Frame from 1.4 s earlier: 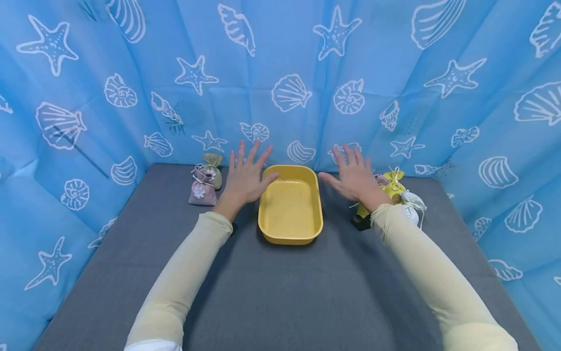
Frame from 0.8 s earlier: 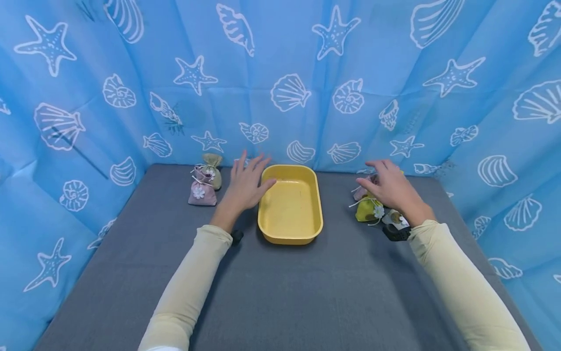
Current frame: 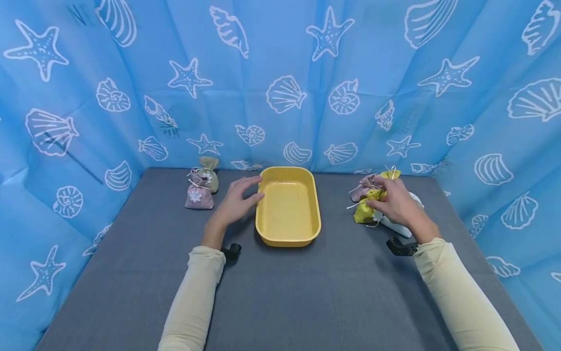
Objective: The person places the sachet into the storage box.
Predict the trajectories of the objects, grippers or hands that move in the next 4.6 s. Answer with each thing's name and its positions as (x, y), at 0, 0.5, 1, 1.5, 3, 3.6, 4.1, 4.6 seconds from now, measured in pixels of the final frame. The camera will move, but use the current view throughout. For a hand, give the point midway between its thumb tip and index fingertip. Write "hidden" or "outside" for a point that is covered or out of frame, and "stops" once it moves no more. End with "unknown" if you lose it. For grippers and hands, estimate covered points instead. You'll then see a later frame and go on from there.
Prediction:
yellow sachet: (366, 211) (366, 211) (364, 210) (362, 203) (301, 173) (293, 181) stops
right hand: (376, 192) (373, 202) (372, 200) (373, 193) (305, 159) (298, 167) (300, 170) (314, 165)

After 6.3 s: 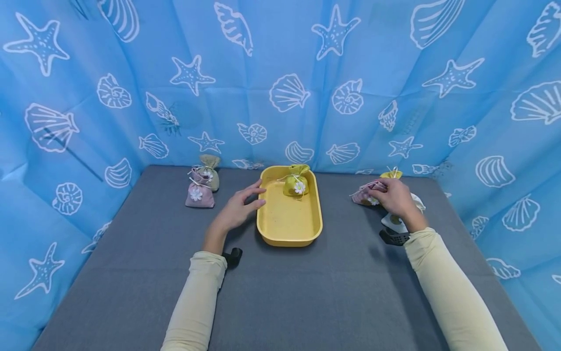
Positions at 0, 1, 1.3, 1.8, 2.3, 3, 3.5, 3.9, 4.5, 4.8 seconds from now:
pink sachet: (366, 194) (351, 184) (339, 179) (308, 182) (297, 191) (296, 199) stops
right hand: (375, 188) (365, 175) (354, 168) (322, 170) (309, 184) (306, 191) (315, 179) (342, 180) (391, 176) (406, 182)

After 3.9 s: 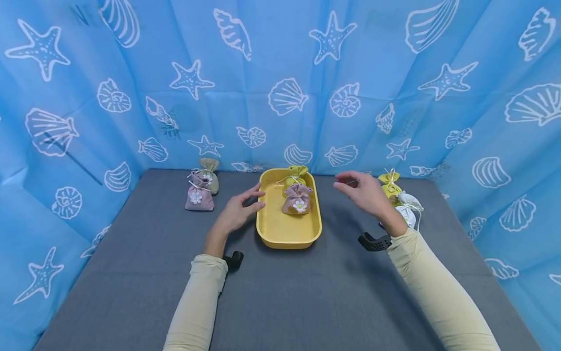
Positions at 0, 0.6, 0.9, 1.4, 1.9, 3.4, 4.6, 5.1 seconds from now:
white sachet: (407, 212) (407, 212) (407, 212) (407, 212) (400, 221) (336, 192) (298, 223) (298, 222)
right hand: (341, 182) (388, 177) (404, 183) (413, 196) (412, 211) (349, 180) (309, 217) (309, 210)

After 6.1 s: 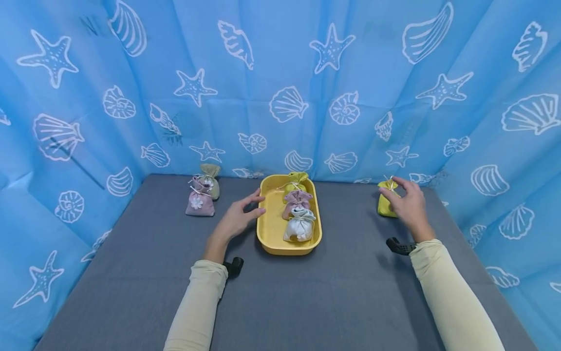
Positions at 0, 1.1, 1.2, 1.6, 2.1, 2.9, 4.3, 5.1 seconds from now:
yellow sachet: (387, 201) (385, 211) (383, 209) (366, 194) (329, 177) (279, 174) (273, 188) (273, 188)
right hand: (393, 182) (390, 198) (391, 197) (379, 183) (343, 162) (287, 163) (290, 168) (320, 220)

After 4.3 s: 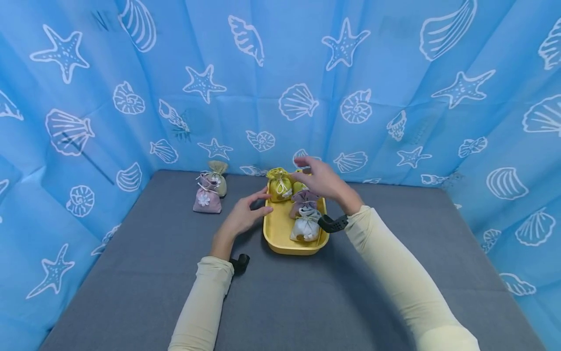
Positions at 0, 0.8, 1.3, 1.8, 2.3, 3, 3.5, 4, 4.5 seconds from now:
pink sachet: (207, 198) (207, 198) (207, 198) (207, 198) (214, 196) (214, 199) (237, 184) (270, 182) (286, 189)
left hand: (278, 202) (277, 202) (276, 201) (241, 180) (212, 182) (213, 187) (234, 171) (271, 168) (291, 177)
right hand: (298, 167) (328, 221) stops

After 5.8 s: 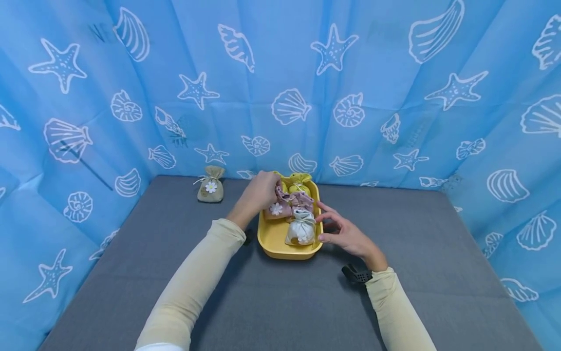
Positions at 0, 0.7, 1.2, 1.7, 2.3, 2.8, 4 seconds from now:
gray-green sachet: (210, 187) (210, 187) (210, 187) (216, 188) (213, 193) (220, 187) (272, 206)
left hand: (280, 194) (278, 185) (220, 164) (216, 173) (217, 185) (222, 182) (278, 199)

